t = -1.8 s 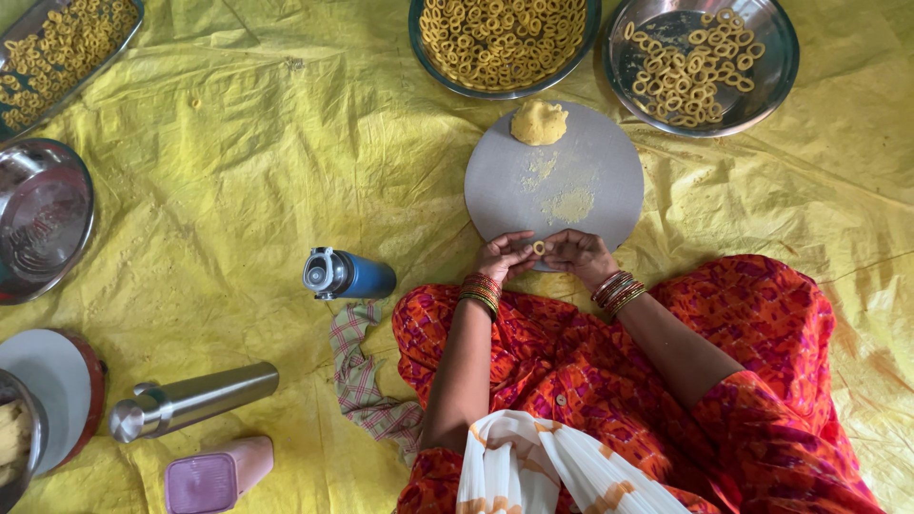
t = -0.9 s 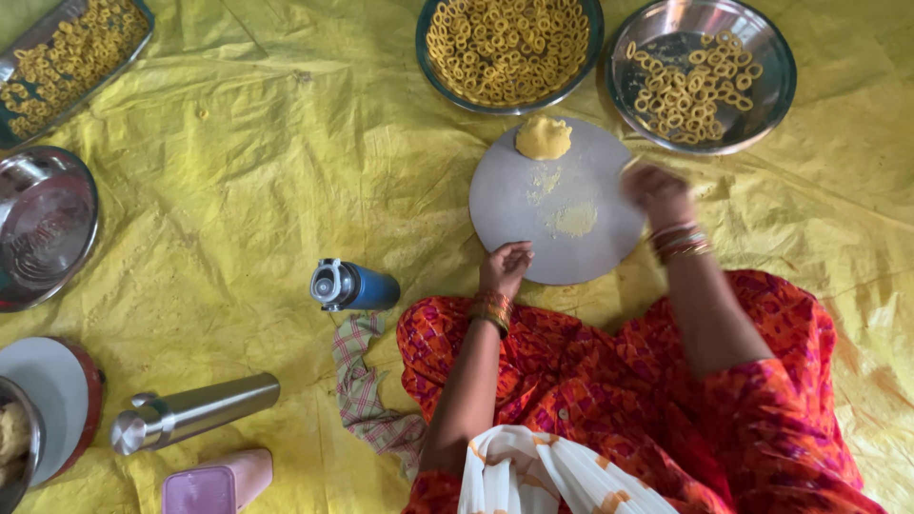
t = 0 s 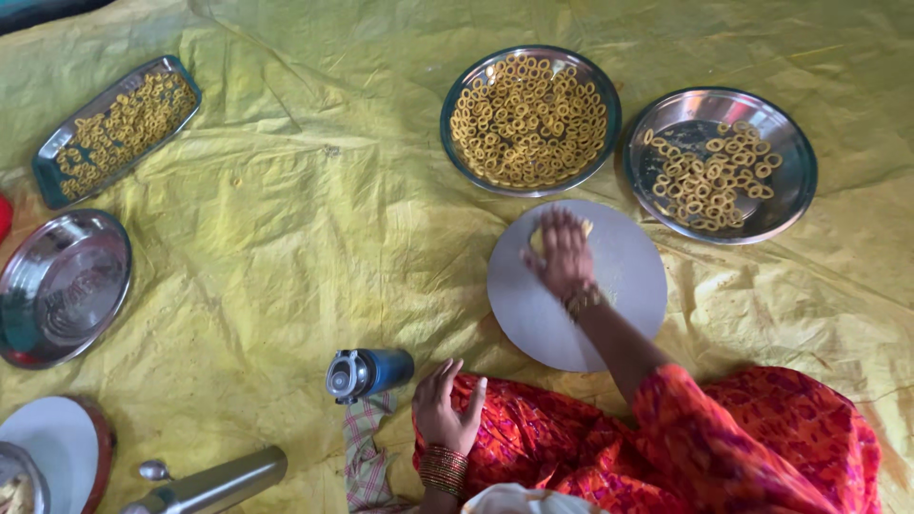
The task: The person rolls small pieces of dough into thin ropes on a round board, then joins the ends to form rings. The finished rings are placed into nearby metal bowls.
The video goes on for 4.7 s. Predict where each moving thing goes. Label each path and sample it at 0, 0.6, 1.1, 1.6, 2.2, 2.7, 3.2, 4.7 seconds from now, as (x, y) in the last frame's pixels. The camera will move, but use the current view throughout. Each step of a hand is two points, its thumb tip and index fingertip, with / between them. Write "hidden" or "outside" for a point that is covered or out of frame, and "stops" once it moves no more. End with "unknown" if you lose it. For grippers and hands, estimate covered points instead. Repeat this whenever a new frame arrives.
large lump of yellow dough: (557, 234) (556, 279) (536, 238) (545, 258) (546, 277) (571, 233) (569, 294) (566, 306)
left hand: (479, 382)/(456, 360) (504, 305)/(492, 283) (511, 300)/(489, 287) stops
right hand: (520, 255)/(545, 211) (530, 306)/(544, 271) (508, 230)/(527, 231) (520, 274)/(531, 242) (520, 285)/(549, 262) (558, 217)/(583, 217) (554, 343)/(585, 297) (534, 324)/(596, 287)

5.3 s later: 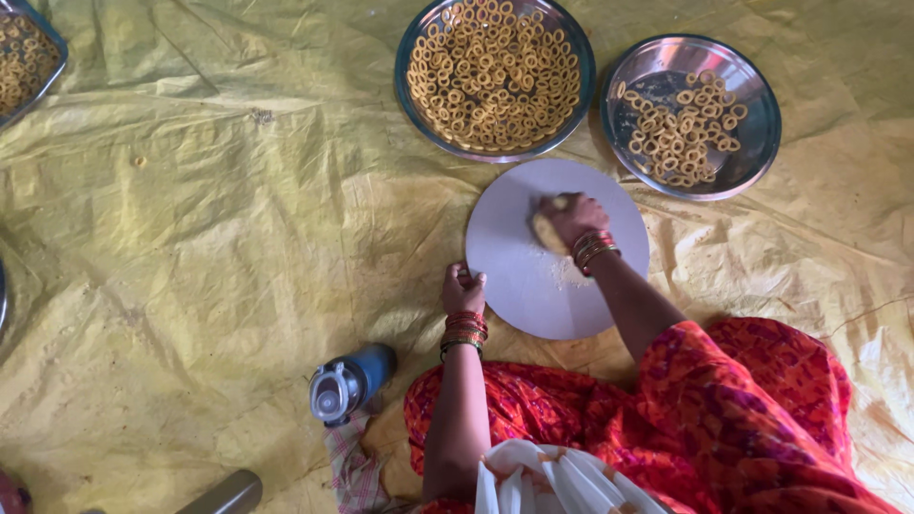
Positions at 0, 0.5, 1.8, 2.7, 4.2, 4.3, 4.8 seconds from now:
large lump of yellow dough: (554, 224) (572, 277) (556, 284) (610, 228) (552, 254) (548, 249) (553, 286)
right hand: (541, 204)/(557, 206) (575, 347)/(576, 296) (544, 350)/(552, 299) (651, 189)/(620, 189) (502, 270)/(517, 213) (497, 258)/(514, 202) (510, 291)/(539, 238)

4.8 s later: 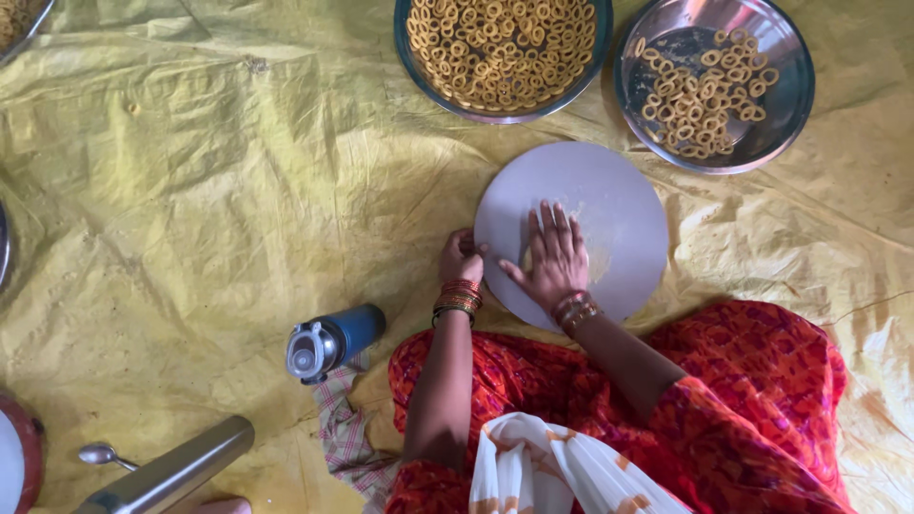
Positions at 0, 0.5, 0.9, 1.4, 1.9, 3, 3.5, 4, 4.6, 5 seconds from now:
large lump of yellow dough: (544, 260) (571, 303) (540, 261) (540, 196) (547, 274) (547, 266) (534, 220) (533, 237) (539, 273) (547, 264)
left hand: (483, 246)/(474, 233) (470, 240)/(462, 226) (470, 240)/(459, 231) (473, 240)/(455, 229) (471, 236)/(456, 223) (467, 236)/(462, 223) (468, 242)/(460, 231) (470, 241)/(458, 226) stops
right hand: (500, 263)/(534, 209) (572, 325)/(579, 293) (507, 289)/(539, 232) (495, 152)/(547, 90) (534, 322)/(534, 281) (484, 284)/(488, 241) (526, 177)/(566, 134) (531, 215)/(575, 173) (560, 276)/(577, 224) (558, 289)/(551, 246)

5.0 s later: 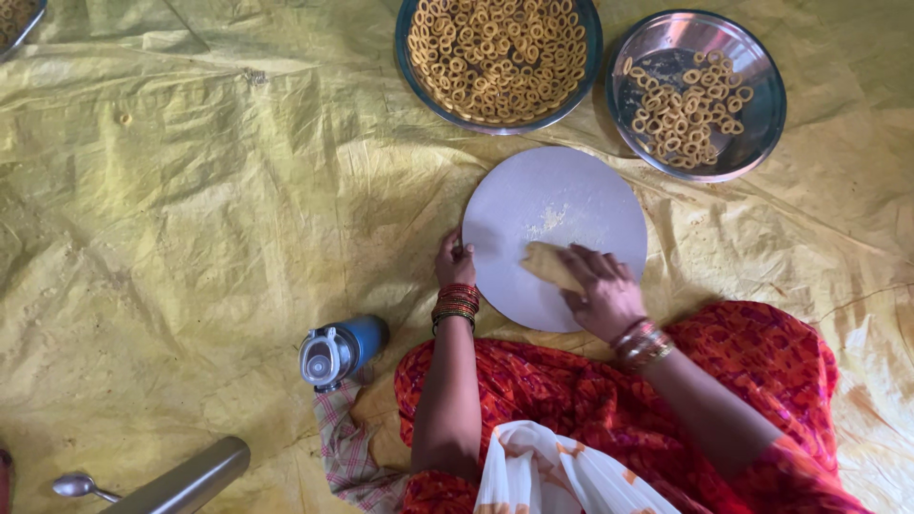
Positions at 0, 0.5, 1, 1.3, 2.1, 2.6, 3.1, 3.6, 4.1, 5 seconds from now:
large lump of yellow dough: (556, 266) (579, 254) (585, 265) (574, 260) (532, 183) (546, 246) (539, 279) (565, 281) (551, 214) (567, 255)
right hand: (566, 289)/(560, 248) (541, 291)/(567, 224) (522, 288)/(540, 237) (554, 292)/(564, 244) (502, 132)/(553, 80) (533, 257)/(565, 211) (528, 300)/(547, 258) (535, 301)/(571, 254) (504, 161)/(550, 111) (540, 276)/(572, 227)

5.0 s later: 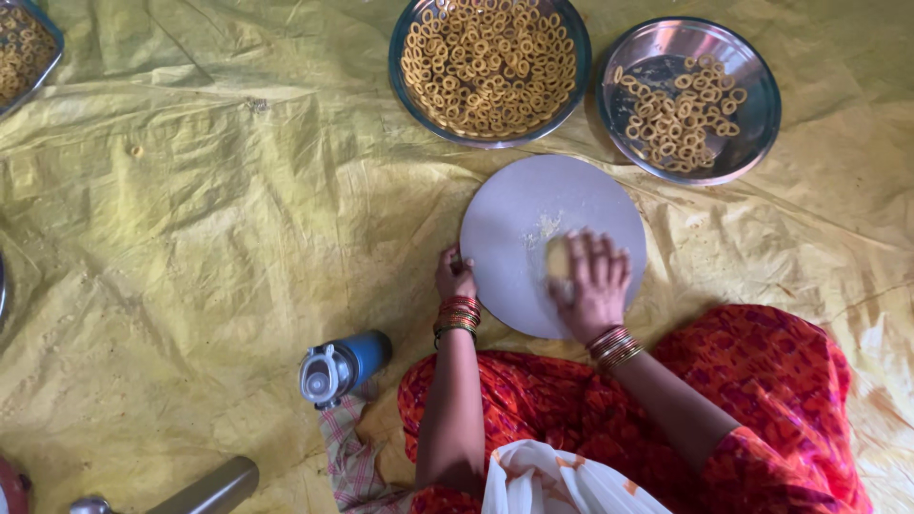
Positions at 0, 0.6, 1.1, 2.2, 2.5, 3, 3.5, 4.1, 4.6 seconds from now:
large lump of yellow dough: (564, 263) (540, 209) (555, 270) (546, 265) (553, 261) (539, 197) (538, 274) (529, 203) (532, 273)
right hand: (538, 285)/(567, 235) (483, 167)/(512, 116) (521, 308)/(520, 267) (544, 296)/(574, 241) (522, 305)/(531, 261) (473, 158)/(501, 99) (506, 325)/(516, 277) (501, 147)/(544, 98) (513, 328)/(527, 273)

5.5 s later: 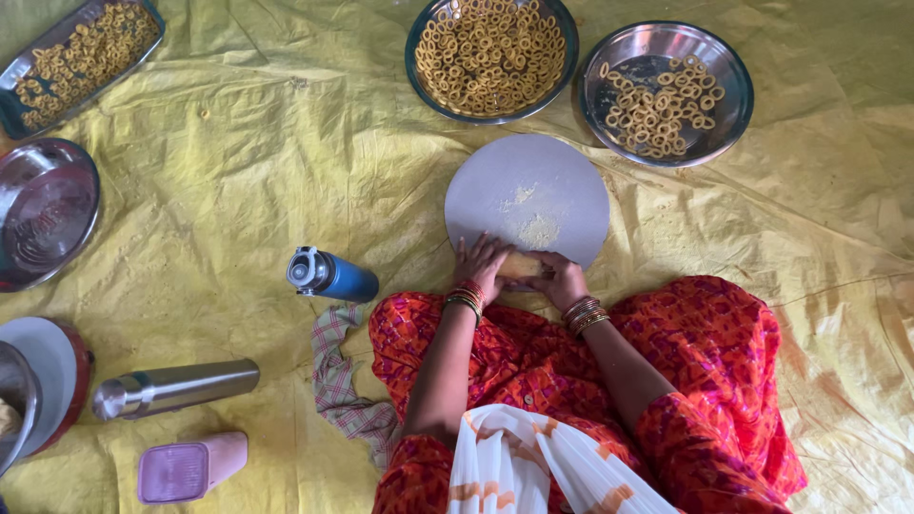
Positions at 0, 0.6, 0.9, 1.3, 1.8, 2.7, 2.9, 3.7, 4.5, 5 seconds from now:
large lump of yellow dough: (517, 264) (499, 236) (515, 151) (504, 160) (508, 141) stops
small piece of yellow dough: hidden (623, 246) (572, 251) (549, 238) (540, 229) (523, 214) (512, 223) (507, 221) (510, 209) (532, 175)
left hand: (499, 281)/(512, 243) (512, 249)/(492, 220) (525, 175)/(507, 132) (505, 171)/(474, 138) (465, 163)/(455, 157) (454, 151)/(453, 147) stops
right hand: (525, 282)/(528, 254) (623, 257)/(624, 242) (583, 255)/(580, 242) (546, 247)/(564, 228) (546, 163)/(592, 135) (521, 223)/(554, 187) (498, 260)/(517, 216) (496, 184)/(525, 138) (497, 203)/(525, 159) (543, 145)/(591, 111)

